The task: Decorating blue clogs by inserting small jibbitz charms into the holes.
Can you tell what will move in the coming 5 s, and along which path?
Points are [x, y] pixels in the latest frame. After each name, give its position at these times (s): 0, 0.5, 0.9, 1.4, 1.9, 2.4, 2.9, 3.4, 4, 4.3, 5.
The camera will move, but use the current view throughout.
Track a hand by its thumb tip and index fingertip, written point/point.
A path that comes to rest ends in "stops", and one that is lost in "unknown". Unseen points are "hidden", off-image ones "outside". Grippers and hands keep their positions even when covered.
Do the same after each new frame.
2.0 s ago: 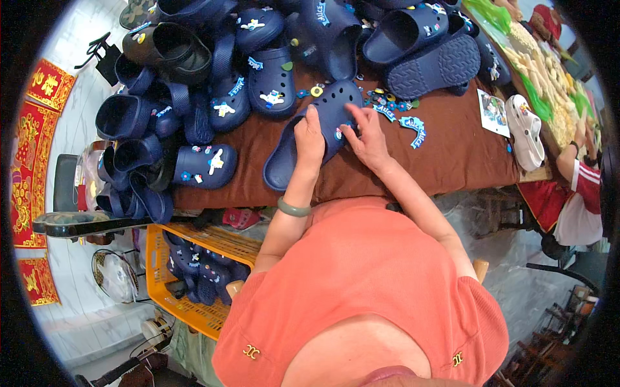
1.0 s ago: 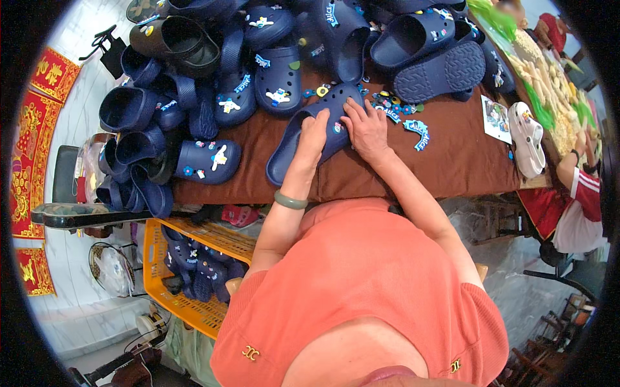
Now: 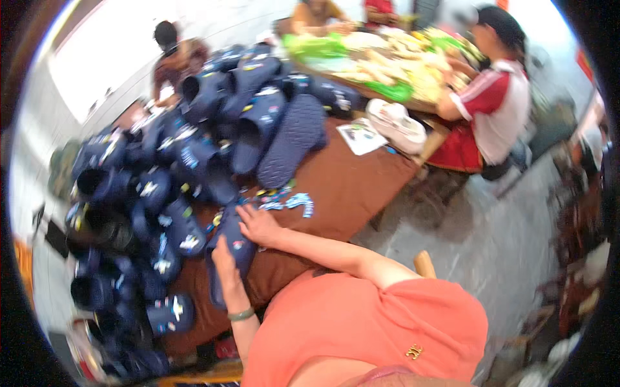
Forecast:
navy clog (flower and heart charms): [232, 253] [241, 247] [245, 246] [234, 247] [213, 255] [247, 245] [242, 243] [227, 243] [215, 237] [197, 266] [184, 270]
left hand: [221, 233]/[229, 232] [209, 233]/[225, 228] [212, 231]/[228, 229] [218, 232]/[234, 235] [225, 227]/[241, 231] [187, 250]/[197, 252] unknown
right hand: [241, 226]/[241, 207] [239, 252]/[232, 240] [241, 252]/[241, 243] [244, 253]/[245, 245] [259, 264]/[257, 257] [247, 240]/[248, 229] [247, 239]/[248, 227] [251, 236]/[251, 225] [254, 235]/[252, 224] [254, 232]/[252, 222] [259, 212]/[256, 207]

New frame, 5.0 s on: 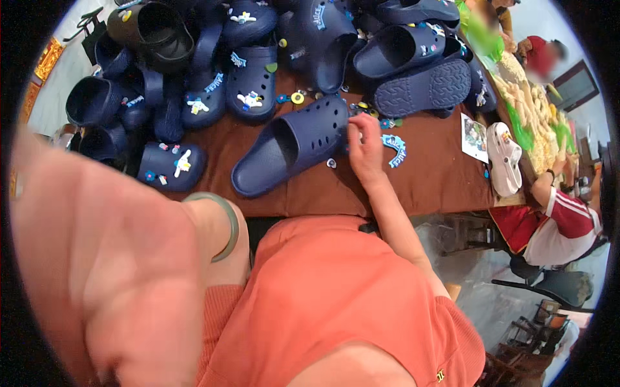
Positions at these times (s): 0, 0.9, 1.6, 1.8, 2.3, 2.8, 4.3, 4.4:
white bunny charm: hidden [366, 146] [339, 135] [338, 134] [337, 133] stops
blue flower charm: hidden [353, 159] [353, 159] [353, 159] [353, 159] hidden [323, 160] [323, 159]
left hand: [134, 176]/[160, 89] [301, 148]/[309, 140] [305, 153]/[314, 144] [308, 152]/[317, 145] [303, 147]/[313, 142] [304, 147]/[314, 141] [308, 149]/[313, 147] [310, 150]/[315, 147]
right hand: [351, 125]/[353, 118] [360, 150]/[370, 145] [341, 138]/[343, 120] [341, 139]/[340, 121] [342, 133]/[344, 110] [337, 144]/[346, 121] [333, 178]/[328, 159] [332, 179]/[328, 158]

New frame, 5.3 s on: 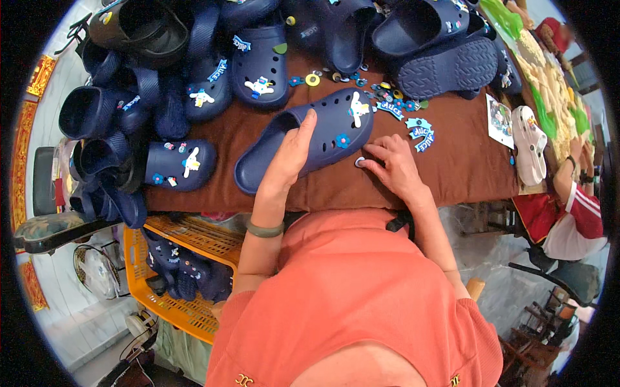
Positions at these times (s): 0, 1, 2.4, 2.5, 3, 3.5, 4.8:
navy clog (flower and heart charms): [305, 139] [303, 140] [302, 139] [303, 139] [306, 148] [307, 154] [307, 153]
white bunny charm: [357, 108] [357, 108] [352, 117] [354, 116] [362, 133] [366, 142] hidden
blue flower charm: [342, 140] [342, 139] [332, 147] [332, 147] [337, 162] [340, 169] [343, 169]
small white heart charm: [359, 162] [326, 145] [316, 154] [316, 155] [316, 164] [319, 170] [323, 170]
small pink and blue charm: [381, 147] [381, 147] hidden hidden hidden [416, 137] [343, 127]
left hand: [314, 112]/[331, 124] [318, 118]/[318, 139] [318, 151]/[318, 139] [319, 146]/[319, 137] [314, 138]/[323, 138] [313, 153]/[318, 150] [321, 158]/[321, 157]
right hand: [369, 160]/[371, 150] [340, 163]/[333, 149] [378, 146]/[379, 139] [375, 149]/[377, 141] [376, 152]/[382, 144] [391, 131]/[395, 122] [353, 137]/[348, 127]

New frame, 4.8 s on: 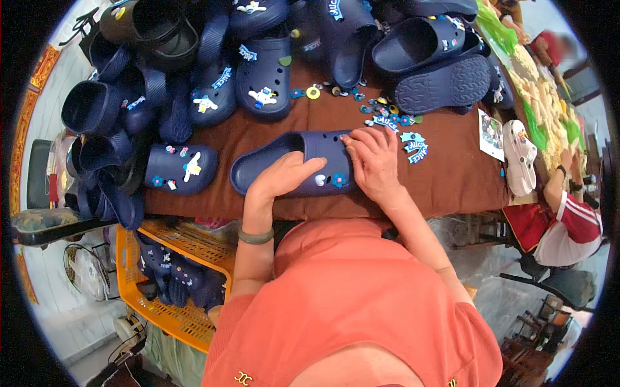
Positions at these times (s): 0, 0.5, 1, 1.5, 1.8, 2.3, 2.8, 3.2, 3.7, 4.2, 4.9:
navy clog (flower and heart charms): [305, 164] [307, 163] [306, 164] [301, 164] [301, 166] [304, 163] [313, 164] [336, 136] [409, 101] [359, 51] outside
white bunny charm: hidden [362, 154] [365, 153] [366, 155] [365, 155] [366, 154] [356, 152] [348, 99] [435, 61] outside outside
blue flower charm: [339, 180] [335, 180] [338, 178] [340, 178] [340, 180] [339, 179] [329, 177] [327, 137] [431, 98] [372, 21] hidden
small white heart charm: [320, 180] [316, 180] [320, 179] [322, 178] [322, 180] [322, 180] [309, 177] [306, 144] [421, 107] [360, 35] hidden
small pink and blue charm: [343, 138] [344, 138] [346, 138] [347, 138] [345, 139] [346, 138] [341, 138] [332, 94] [417, 57] outside hidden
blue flower charm: hidden hidden [404, 120] [327, 133] [326, 136] [325, 136] [316, 135] [303, 99] [393, 64] [311, 9] hidden
left hand: [318, 168]/[318, 168] [313, 162]/[314, 164] [319, 161]/[304, 174] [323, 162]/[320, 169] [323, 172]/[320, 171] [324, 166]/[325, 163] [311, 157]/[314, 158] [304, 125]/[310, 123] [389, 142]/[378, 114] [320, 117]/[315, 94] outside
right hand: [350, 149]/[346, 139] [393, 123]/[394, 120] [393, 121]/[397, 116] [330, 134]/[329, 132] [327, 138]/[324, 133] [327, 141]/[328, 133] [349, 117]/[346, 119] [368, 106]/[362, 95] [421, 128]/[385, 97] [391, 137]/[391, 112] [365, 147]/[362, 139]

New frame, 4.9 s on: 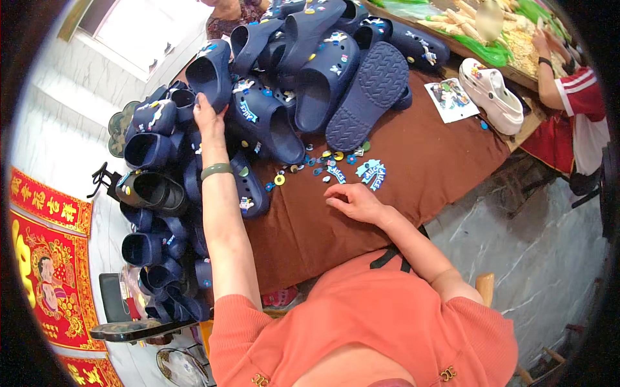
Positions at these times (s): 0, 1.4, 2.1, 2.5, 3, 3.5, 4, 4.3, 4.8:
navy clog (yellow and bear charms): [367, 97] [367, 97] [367, 97] [368, 93] [329, 162] [295, 229] [288, 229] [296, 224] [296, 218]
round yellow charm: hidden hidden hidden hidden [375, 121] [329, 200] [308, 203] [312, 192] [319, 191]
small white bear charm: hidden hidden hidden hidden [372, 145] [322, 220] [301, 223] [308, 210] [306, 211]
white bunny charm: hidden hidden hidden hidden [359, 99] [318, 182] [298, 189] [298, 179] hidden
left hand: [204, 88]/[210, 88] [225, 95]/[223, 82] [373, 140]/[362, 94] [365, 116]/[350, 87] [275, 185]/[319, 177] [246, 243]/[272, 244] [267, 230]/[291, 229] [284, 201]/[297, 193] [288, 207]/[297, 200]
right hand: [331, 201]/[329, 195] [335, 207]/[334, 201] [333, 209]/[332, 202] [334, 208]/[331, 202] [346, 206]/[339, 200] [352, 194]/[350, 190] [331, 188]/[330, 182] [317, 208]/[298, 190] [314, 201]/[302, 185]

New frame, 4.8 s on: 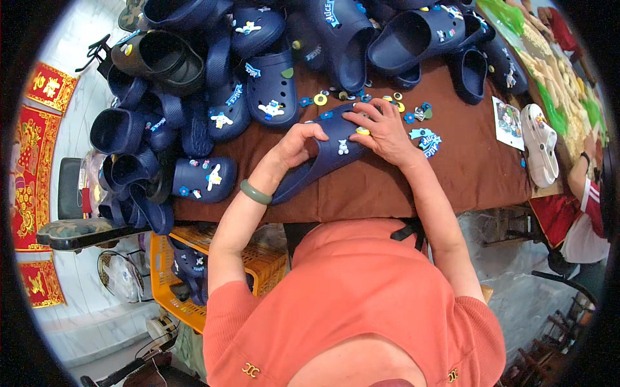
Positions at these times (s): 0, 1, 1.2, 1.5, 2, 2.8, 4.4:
navy clog (yellow and bear charms): [325, 150] [316, 146] [317, 144] [318, 140] [322, 149] [319, 145] [307, 152]
round yellow charm: [362, 132] [362, 119] [352, 123] [344, 134] [349, 142] [393, 114] [340, 182]
small white bear charm: [343, 147] [339, 137] [333, 127] [328, 124] [341, 142] hidden [357, 177]
left hand: [325, 134]/[336, 130] [331, 121]/[343, 121] [328, 123]/[342, 124] [327, 122]/[342, 123] [324, 118]/[336, 116] [324, 115]/[337, 115] [336, 143]/[344, 142]
right hand: [351, 139]/[347, 117] [353, 127]/[355, 115] [353, 140]/[350, 122] [344, 164]/[337, 128] [335, 147]/[337, 122] [389, 104]/[389, 103] [366, 106]/[363, 95]

